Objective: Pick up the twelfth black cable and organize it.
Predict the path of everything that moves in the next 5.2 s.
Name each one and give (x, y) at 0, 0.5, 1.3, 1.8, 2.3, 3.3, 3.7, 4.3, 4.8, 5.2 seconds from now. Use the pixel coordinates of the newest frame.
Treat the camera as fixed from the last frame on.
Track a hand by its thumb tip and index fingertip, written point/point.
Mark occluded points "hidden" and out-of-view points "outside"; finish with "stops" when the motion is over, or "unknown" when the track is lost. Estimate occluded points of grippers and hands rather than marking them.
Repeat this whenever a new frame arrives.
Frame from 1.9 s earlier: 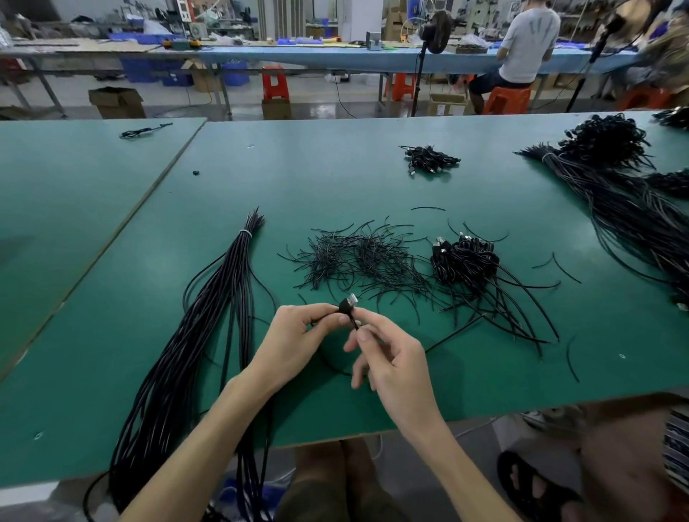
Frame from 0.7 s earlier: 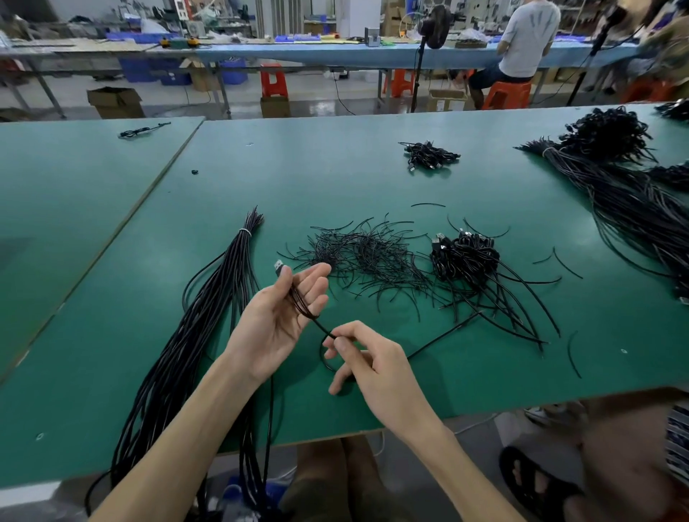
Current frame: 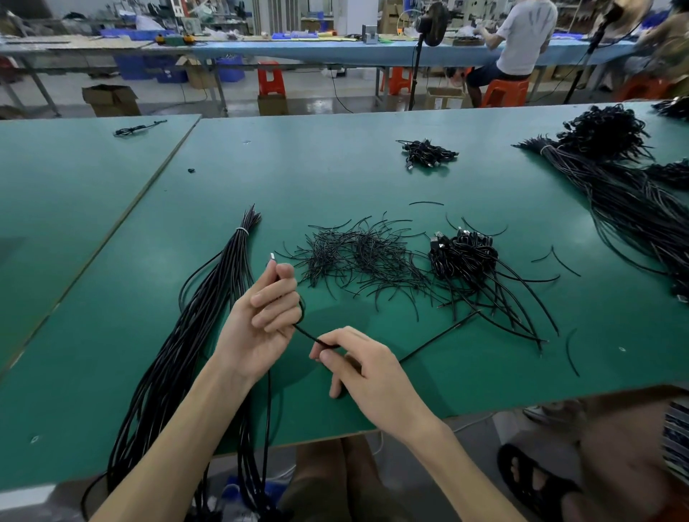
black USB cable: (308, 335) (343, 342) (327, 310) (311, 317) (329, 330) (330, 325) (314, 321) (331, 319) stops
left hand: (282, 268)/(297, 273) (337, 308)/(326, 345) (331, 325)/(348, 292) (298, 280)/(340, 287) (330, 305)/(333, 347) (329, 305)/(352, 305) (305, 286)/(334, 305) (321, 295)/(327, 334) (318, 290)/(326, 327) (325, 300)/(334, 328)
right hand: (323, 350)/(316, 358) (352, 343)/(340, 349) (365, 326)/(359, 322) (330, 344)/(323, 353) (339, 340)/(339, 339) (341, 337)/(332, 343) (336, 335)/(328, 353) (337, 348)/(334, 325) (341, 343)/(341, 313) (350, 336)/(341, 309)

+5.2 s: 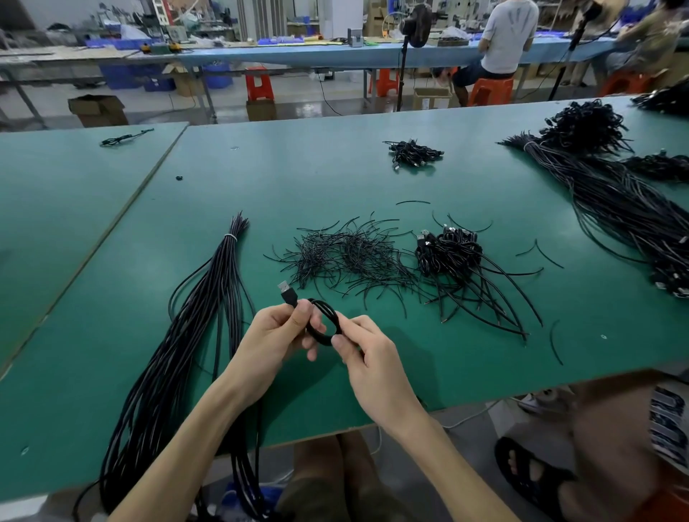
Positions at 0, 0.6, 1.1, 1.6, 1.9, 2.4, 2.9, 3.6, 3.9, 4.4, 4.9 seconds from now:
black USB cable: (322, 321) (316, 326) (313, 329) (323, 323) (323, 323) (318, 323) (314, 325) (307, 322) (316, 318) (373, 283) (373, 282)
left hand: (310, 300)/(320, 328) (322, 313)/(330, 343) (320, 312)/(329, 337) (325, 319)/(333, 334) (327, 322)/(317, 317) (328, 334)/(332, 316) (325, 321)/(326, 324) (322, 317)/(323, 333) (335, 323)/(331, 325) (356, 281)/(344, 284) (334, 272)/(327, 277)
right hand: (338, 335)/(328, 310) (316, 345)/(328, 301) (322, 338)/(324, 306) (326, 334)/(329, 301) (329, 334)/(328, 301) (334, 335)/(331, 300) (326, 340)/(328, 307) (334, 335)/(343, 349) (342, 329)/(347, 347) (379, 289)/(367, 312) (380, 289)/(367, 311)

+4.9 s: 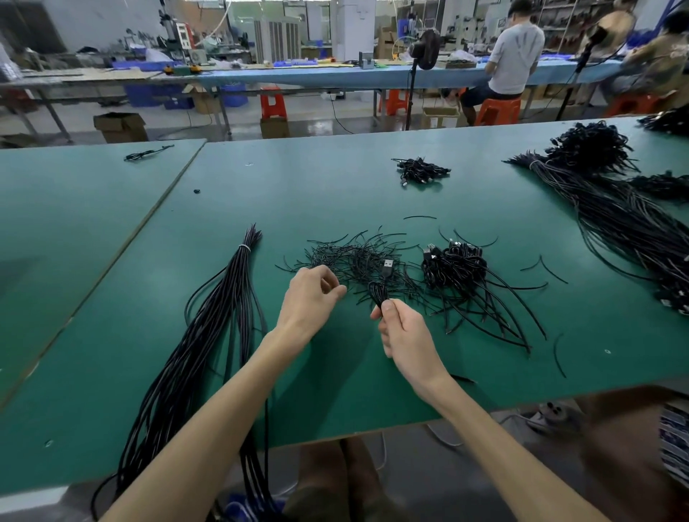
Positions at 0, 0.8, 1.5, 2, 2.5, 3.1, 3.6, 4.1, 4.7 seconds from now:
black USB cable: (379, 294) (360, 301) (359, 306) (364, 316) (359, 313) (363, 314) (362, 310) (360, 304) (370, 304)
black twist tie: hidden (359, 311) (360, 316) (364, 324) (357, 320) (362, 320) (363, 317) (360, 311) (373, 314)
left hand: (342, 284)/(335, 288) (368, 311)/(353, 311) (370, 322)/(373, 307) (377, 332)/(381, 290) (368, 326)/(370, 316) (355, 316)/(350, 333) (359, 313)/(353, 335) (356, 312)/(347, 331) (369, 317)/(369, 336)
right hand: (385, 301)/(372, 322) (372, 310)/(371, 335) (371, 305)/(362, 334) (369, 309)/(363, 337) (372, 309)/(364, 337) (371, 309)/(372, 338) (372, 307)/(376, 338) (361, 310)/(357, 325) (382, 302)/(377, 326)

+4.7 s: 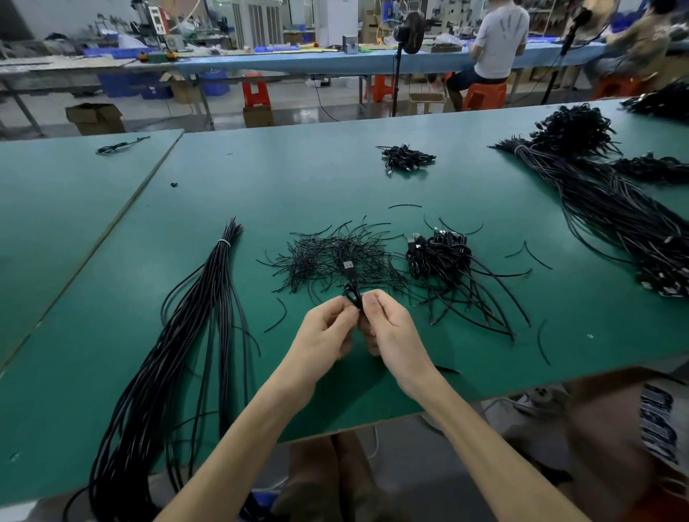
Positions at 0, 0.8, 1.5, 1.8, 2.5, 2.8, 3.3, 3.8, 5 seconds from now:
black USB cable: (353, 296) (356, 308) (340, 309) (342, 298) (351, 310) (345, 306) (348, 303) (373, 298) (365, 306)
black twist tie: (356, 306) (350, 312) (339, 304) (339, 296) (345, 306) (343, 305) (347, 308) (360, 293) (358, 306)
left hand: (353, 309)/(352, 328) (356, 305)/(347, 327) (333, 295)/(322, 318) (332, 293)/(325, 321) (337, 300)/(324, 320) (336, 299)/(324, 319) (339, 306)/(334, 322) (350, 281)/(336, 299) (351, 300)/(349, 328)
right hand: (365, 293)/(360, 318) (355, 313)/(351, 301) (347, 305)/(340, 331) (343, 317)/(339, 311) (365, 296)/(354, 314) (345, 309)/(344, 321) (348, 321)/(353, 313) (386, 280)/(359, 336) (358, 322)/(357, 307)

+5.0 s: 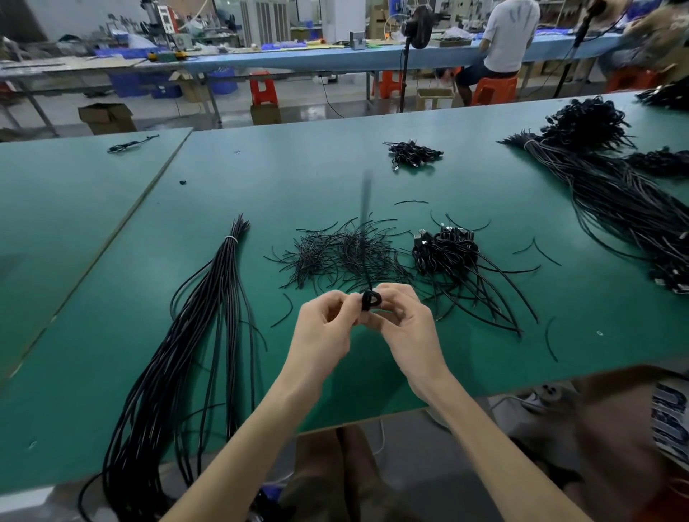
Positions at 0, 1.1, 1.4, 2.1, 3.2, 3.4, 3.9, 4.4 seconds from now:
black USB cable: (369, 300) (369, 298) (372, 282) (355, 307) (350, 314) (351, 316) (351, 319) (343, 301)
black twist tie: (362, 300) (363, 306) (358, 284) (353, 305) (343, 313) (347, 315) (352, 318) hidden
left hand: (355, 295)/(353, 322) (356, 299)/(359, 325) (349, 280)/(341, 299) (347, 298)/(337, 317) (342, 310)/(354, 306) (347, 313)/(357, 309) (357, 313)/(344, 331) (351, 311)/(356, 308)
right hand: (362, 317)/(361, 302) (360, 315)/(360, 304) (381, 288)/(365, 308) (349, 316)/(345, 318) (351, 319)/(339, 329) (350, 321)/(338, 328) (352, 321)/(344, 336) (350, 324)/(344, 321)

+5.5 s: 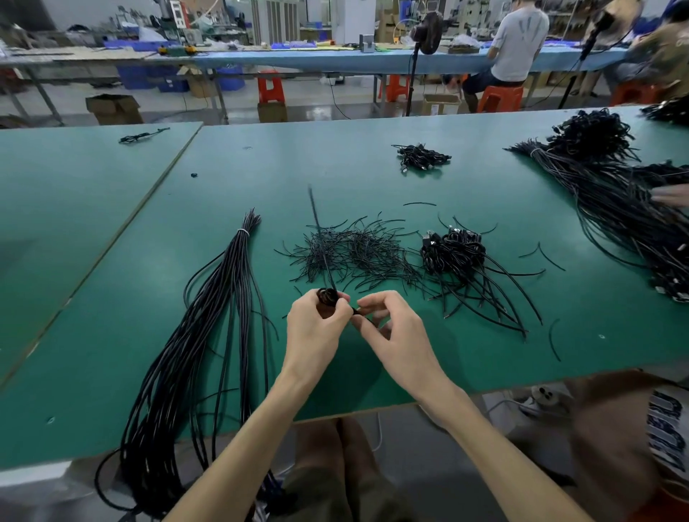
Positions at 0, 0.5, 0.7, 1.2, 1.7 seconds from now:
black USB cable: (334, 300) (363, 299) (361, 300) (392, 242) (449, 233)
left hand: (341, 302)/(348, 303) (326, 280)/(325, 284) (342, 289)/(352, 267) (379, 254)/(379, 269) (452, 238)/(454, 242)
right hand: (356, 316)/(360, 306) (376, 303)/(375, 300) (376, 301)/(375, 293) (402, 289)/(397, 281) (391, 289)/(384, 304)

